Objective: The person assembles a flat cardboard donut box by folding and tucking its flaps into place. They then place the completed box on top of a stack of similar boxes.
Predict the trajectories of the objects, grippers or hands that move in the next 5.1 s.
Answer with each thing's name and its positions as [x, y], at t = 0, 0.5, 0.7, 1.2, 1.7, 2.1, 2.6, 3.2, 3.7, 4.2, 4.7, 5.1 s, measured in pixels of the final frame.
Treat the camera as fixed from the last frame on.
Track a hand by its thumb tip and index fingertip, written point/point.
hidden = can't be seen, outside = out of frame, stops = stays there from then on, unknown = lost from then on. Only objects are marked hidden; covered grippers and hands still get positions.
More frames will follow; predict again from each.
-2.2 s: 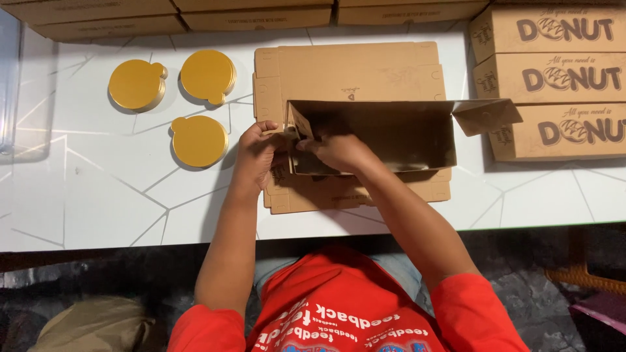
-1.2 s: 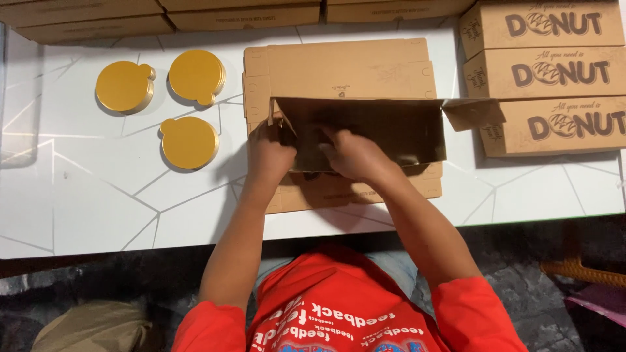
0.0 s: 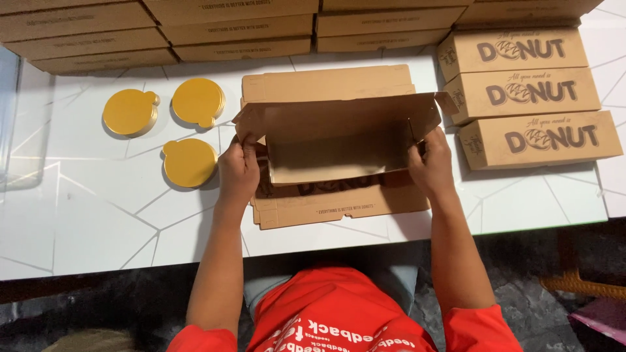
left hand: [248, 139]/[250, 164] [266, 156]/[266, 134] [269, 163]/[264, 126] [297, 182]/[271, 127] [267, 149]/[250, 121] [362, 135]/[375, 116] [368, 119]/[396, 100] [419, 206]/[404, 196] [431, 160]/[405, 168] [420, 152]/[414, 146] [417, 157]/[415, 154] [417, 156]/[415, 156]
right hand: [415, 147]/[414, 141] [407, 152]/[412, 115] [406, 154]/[413, 118] [404, 143]/[406, 111] [435, 131]/[434, 115] [423, 131]/[426, 121] [431, 132]/[431, 133] [427, 143]/[433, 138] [422, 147]/[427, 142] [424, 143]/[424, 141] stops

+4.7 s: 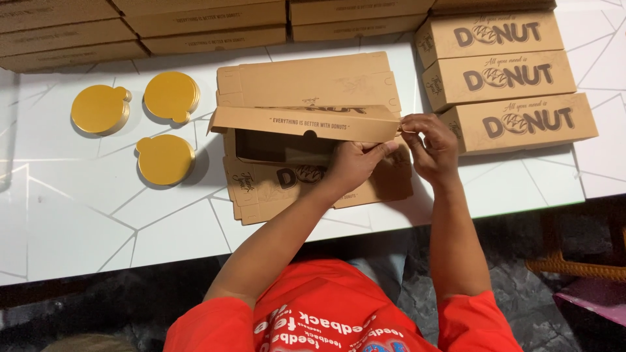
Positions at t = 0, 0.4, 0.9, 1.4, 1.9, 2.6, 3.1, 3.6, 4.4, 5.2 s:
left hand: [397, 145]/[395, 143] [397, 144]/[396, 144] [396, 145]/[397, 149] [382, 144]/[380, 148] [397, 133]/[395, 136] [341, 158]/[342, 161] [243, 175]/[219, 120] [273, 166]/[240, 132] [267, 179]/[248, 125] [278, 162]/[244, 118]
right hand: [403, 129]/[402, 130] [404, 129]/[402, 131] [404, 126]/[403, 130] [401, 131]/[402, 133] [397, 137]/[397, 136] [391, 124]/[395, 97] [387, 135]/[394, 98] [366, 158]/[385, 96] [372, 159]/[382, 94] [365, 158]/[382, 96]

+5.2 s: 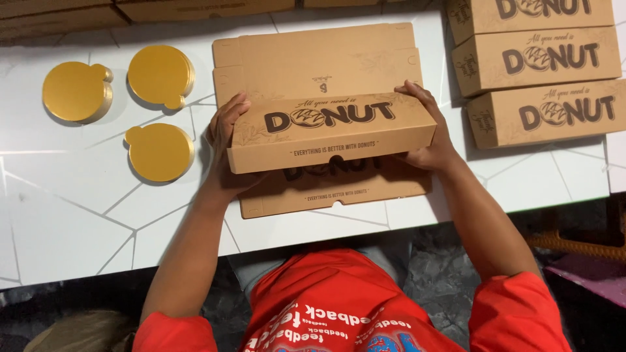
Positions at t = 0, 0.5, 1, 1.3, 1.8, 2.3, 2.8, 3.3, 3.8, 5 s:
brown cardboard donut box: [331, 131] [334, 121] [332, 123] [330, 120] [332, 116] [333, 118] [332, 118] [333, 120] [337, 127] [345, 126]
left hand: [287, 156]/[247, 107] [281, 162]/[244, 110] [245, 151]/[232, 105] [256, 147]/[238, 109] [250, 144]/[236, 110] [253, 144]/[240, 111] [249, 147]/[241, 112] [247, 157]/[244, 113] [245, 145]/[242, 113] [242, 152]/[245, 149]
right hand: [383, 151]/[408, 81] [396, 159]/[431, 73] [337, 177]/[338, 174] [281, 179]/[290, 157] [239, 167]/[252, 166] [237, 168]/[253, 165] [243, 166]/[247, 163] [242, 167]/[241, 167] [261, 164]/[258, 165] [265, 163]/[263, 160]

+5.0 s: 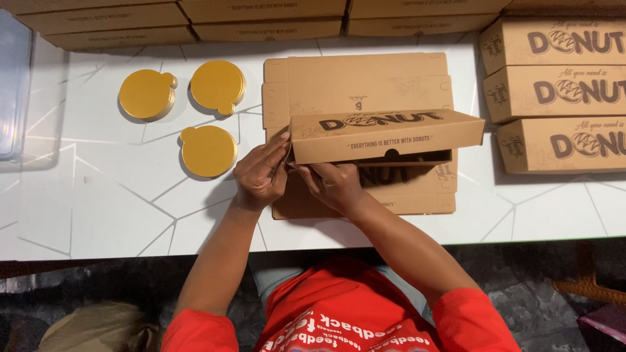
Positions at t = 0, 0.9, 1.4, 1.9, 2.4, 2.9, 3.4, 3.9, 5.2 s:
right hand: [303, 166]/[302, 162] [309, 159]/[306, 160] [309, 159]/[311, 162] [306, 155]/[305, 160] [312, 156]/[312, 160] [315, 156]/[305, 156] [308, 161]/[308, 160] [309, 156]/[314, 158] [304, 157]/[300, 155]

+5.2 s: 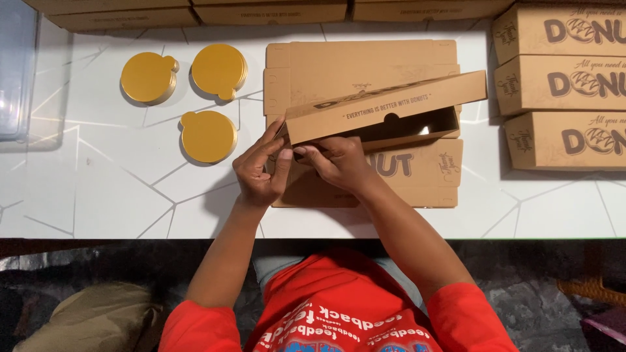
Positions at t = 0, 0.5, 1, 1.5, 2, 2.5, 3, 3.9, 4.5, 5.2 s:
left hand: [287, 149]/[288, 141] [288, 146]/[288, 140] [286, 143]/[288, 136] [283, 141]/[288, 137] [287, 144]/[273, 148] [286, 145]/[272, 144] [287, 145]/[277, 142] [291, 145]/[278, 146] [295, 146]/[273, 153] [289, 137]/[270, 147]
right hand: [302, 145]/[299, 143] [309, 143]/[303, 144] [303, 153]/[301, 153] [302, 150]/[304, 156] [308, 151]/[305, 144] [305, 144]/[300, 143] [321, 142]/[319, 124] [317, 133]/[316, 115] [311, 130]/[315, 111] [306, 149]/[303, 147]

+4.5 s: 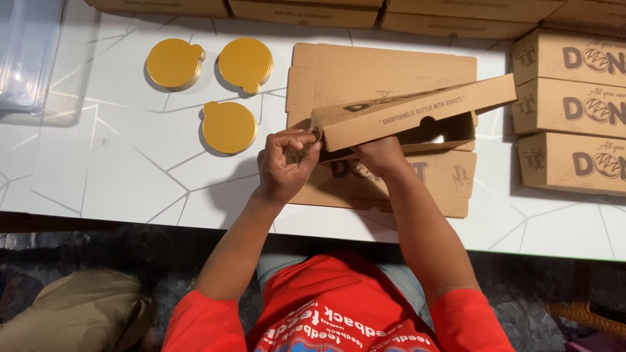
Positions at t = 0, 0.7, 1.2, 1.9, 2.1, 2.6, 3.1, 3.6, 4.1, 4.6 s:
brown cardboard donut box: [407, 120] [405, 123] [407, 117] [408, 117] [412, 108] [382, 119] [377, 128] [372, 146] [370, 147] [385, 148]
left hand: [319, 144]/[299, 149] [313, 136]/[295, 143] [317, 147]/[306, 147] [318, 143]/[313, 158] [327, 148]/[322, 163] [346, 144]/[335, 113] [354, 139]/[374, 103] [382, 153]/[358, 123] [434, 193]/[466, 155] [441, 216]/[462, 180]
right hand: [333, 131]/[340, 112] [327, 149]/[325, 146] [340, 145]/[332, 143] [372, 129]/[372, 155] [385, 118]/[384, 136] [411, 143]/[413, 147] [480, 185]/[448, 151] [456, 178]/[455, 171] [457, 185]/[464, 180] [459, 196]/[464, 199]

